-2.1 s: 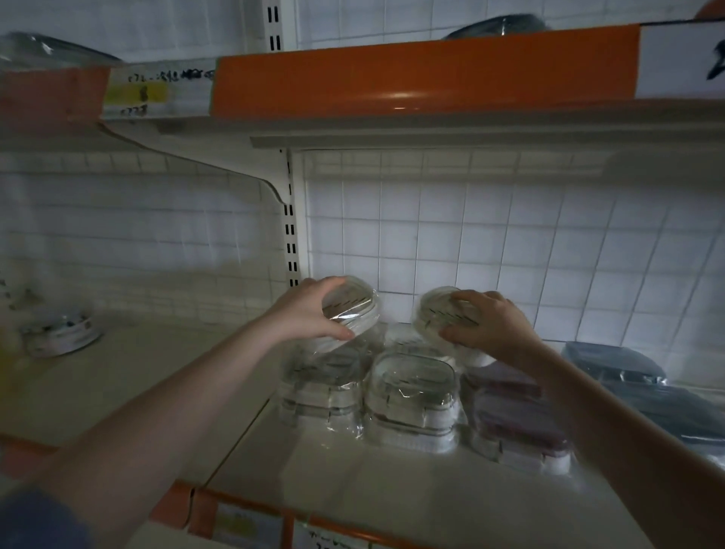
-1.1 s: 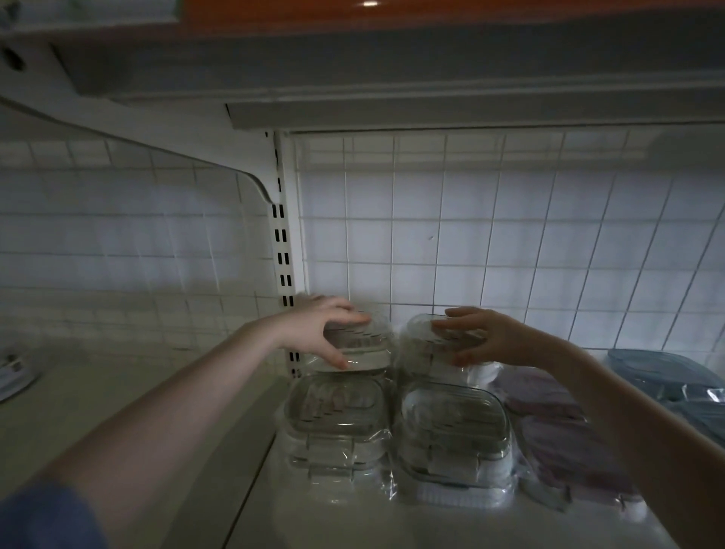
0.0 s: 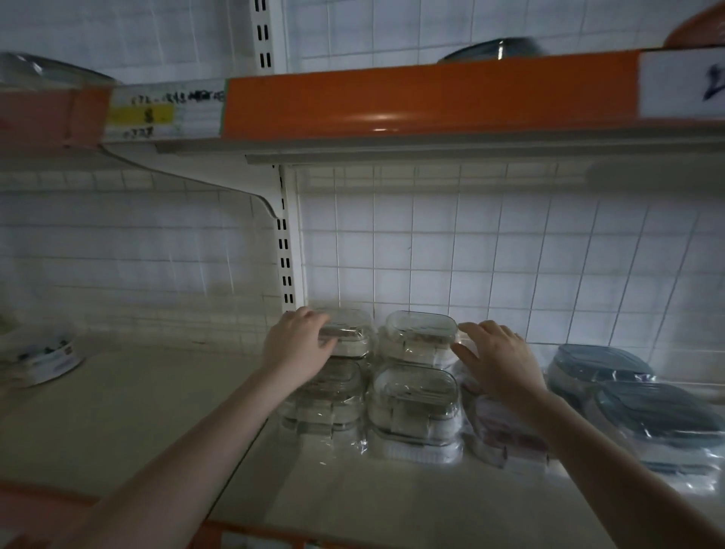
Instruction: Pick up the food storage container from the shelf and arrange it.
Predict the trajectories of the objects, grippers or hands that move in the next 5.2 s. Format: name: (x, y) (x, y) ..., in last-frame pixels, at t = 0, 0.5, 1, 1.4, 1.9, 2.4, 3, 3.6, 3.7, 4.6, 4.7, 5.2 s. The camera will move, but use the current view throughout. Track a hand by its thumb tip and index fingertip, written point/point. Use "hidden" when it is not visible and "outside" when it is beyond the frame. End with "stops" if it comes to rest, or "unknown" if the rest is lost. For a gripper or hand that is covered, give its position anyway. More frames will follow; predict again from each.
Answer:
left hand: (337, 329)/(331, 308) (356, 390)/(341, 364) (385, 452)/(372, 424) outside/(412, 541) outside outside outside outside outside outside outside outside
right hand: (452, 340)/(457, 320) (503, 397)/(503, 378) (580, 491)/(583, 465) outside outside outside outside outside outside outside outside outside

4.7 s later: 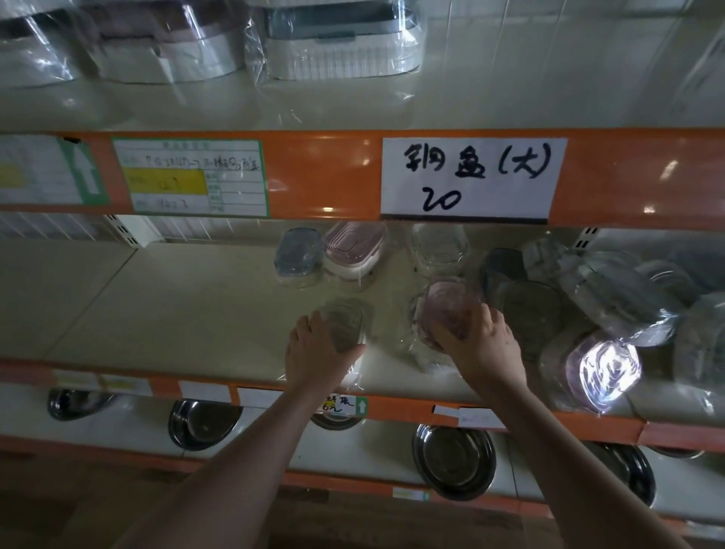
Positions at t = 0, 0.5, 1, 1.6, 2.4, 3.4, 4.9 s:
clear-lidded white food container: (341, 331) (341, 330) (337, 324) (303, 349) outside outside outside
pink-lidded food container: (446, 316) (433, 310) (440, 312) (425, 341) outside hidden outside
left hand: (363, 342)/(316, 311) (364, 351)/(324, 303) (355, 340)/(327, 295) (323, 382)/(284, 314) outside unknown
right hand: (429, 323)/(469, 309) (402, 327)/(455, 283) (420, 328)/(443, 290) (404, 363)/(430, 324) outside unknown

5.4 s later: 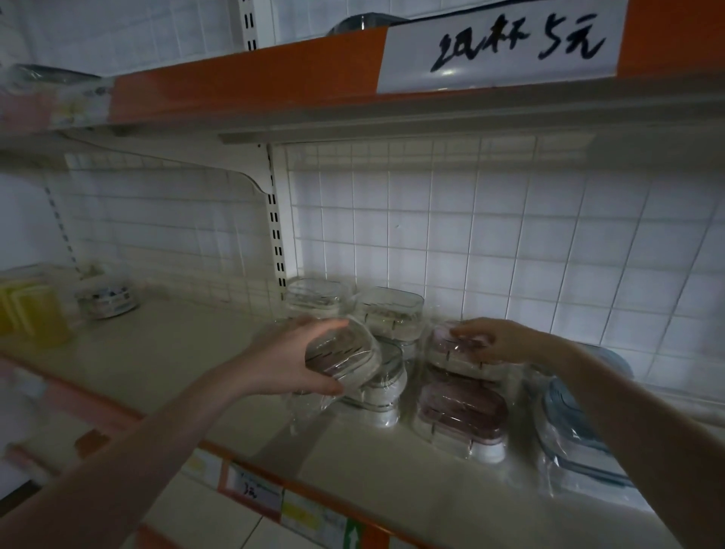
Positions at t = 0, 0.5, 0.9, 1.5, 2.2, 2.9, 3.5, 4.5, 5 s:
clear-lidded white food container: (338, 357) (327, 357) (295, 347) (279, 324) (302, 327) (300, 328) (291, 323) stops
left hand: (343, 389)/(352, 319) (337, 388)/(338, 315) (301, 378)/(304, 308) (261, 345)/(289, 287) (282, 341)/(321, 303) (287, 335)/(318, 304) (280, 340)/(307, 302) outside/(399, 517) outside
right hand: (470, 355)/(450, 327) (462, 337)/(460, 317) (437, 341)/(438, 327) (408, 343)/(418, 335) (429, 360)/(436, 365) (429, 377)/(438, 368) (471, 396)/(483, 395) outside outside

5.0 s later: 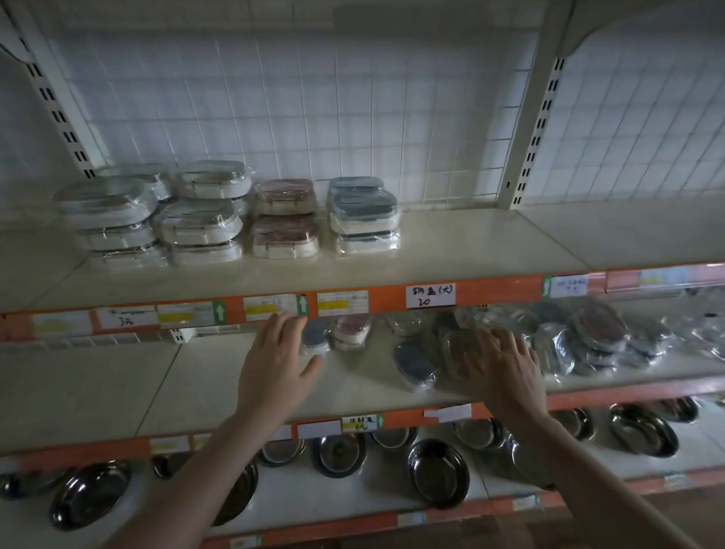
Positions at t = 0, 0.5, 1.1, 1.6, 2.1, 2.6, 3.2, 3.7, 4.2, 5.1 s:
blue-lidded food container: (415, 364) (415, 364) (415, 364) (414, 360) (408, 365) (405, 364) (395, 371) (391, 369) (386, 382) (238, 436)
pink-lidded food container: hidden (503, 371) (503, 371) (503, 371) (498, 367) (478, 367) (470, 366) (462, 358) (459, 362) (373, 393)
left hand: (314, 358)/(300, 323) (440, 375)/(416, 348) (441, 375)/(426, 350) (435, 374)/(427, 353) (427, 377)/(420, 370) (426, 365)/(414, 365) (416, 370)/(380, 351) (411, 366)/(379, 350) (408, 385)/(371, 358) (260, 477)/(221, 392)
right hand: (468, 357)/(476, 341) (541, 385)/(541, 358) (513, 392)/(519, 371) (497, 379)/(511, 360) (481, 360)/(506, 360) (468, 373)/(483, 359) (459, 370)/(475, 353) (452, 363)/(466, 344) (452, 375)/(463, 350) (358, 425)/(376, 365)

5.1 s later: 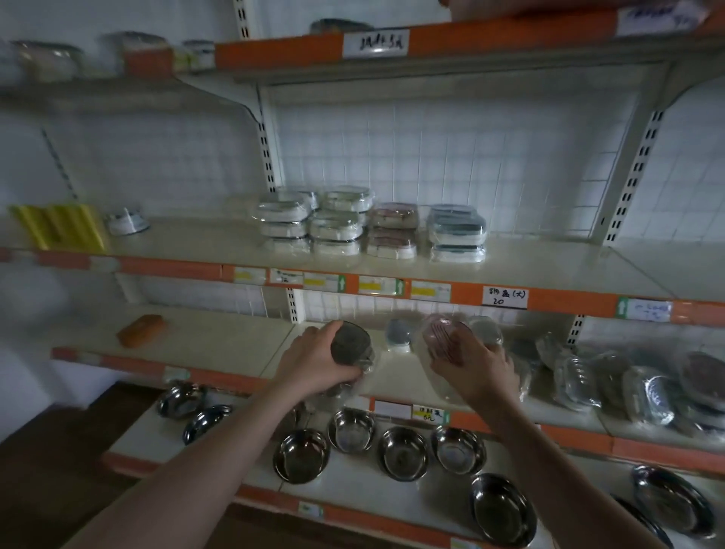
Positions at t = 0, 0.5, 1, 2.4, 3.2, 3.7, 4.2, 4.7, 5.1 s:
blue-lidded food container: (349, 351) (337, 264) (329, 232) (332, 221) (425, 196) (454, 192) (455, 201) stops
pink-lidded food container: (445, 345) (425, 251) (391, 222) stops
left hand: (362, 372)/(344, 319) (351, 276)/(337, 236) (340, 242)/(329, 209) (338, 231)/(336, 197) (425, 204)/(431, 172) (455, 199)/(463, 174) (455, 204)/(466, 190) (457, 201)/(466, 187) (459, 199)/(453, 184)
right hand: (431, 359)/(450, 325) (409, 264)/(423, 235) (384, 229)/(392, 209) (393, 221)/(402, 214) (514, 225)/(524, 216) (542, 225)/(547, 217) (543, 232)/(549, 226) (543, 238)/(551, 232) (548, 244)/(556, 237)

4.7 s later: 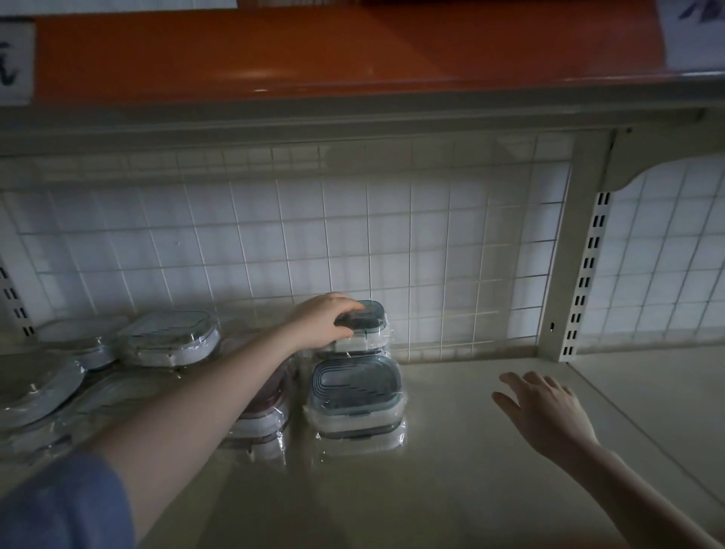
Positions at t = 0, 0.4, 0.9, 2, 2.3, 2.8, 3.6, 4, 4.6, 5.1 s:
left hand: (352, 329)/(363, 302) (348, 345)/(338, 314) (322, 449)/(302, 403) outside outside outside/(462, 548) outside outside outside outside
right hand: (490, 389)/(496, 369) (502, 411)/(510, 388) (546, 514)/(555, 475) outside outside outside outside outside/(573, 548) outside outside

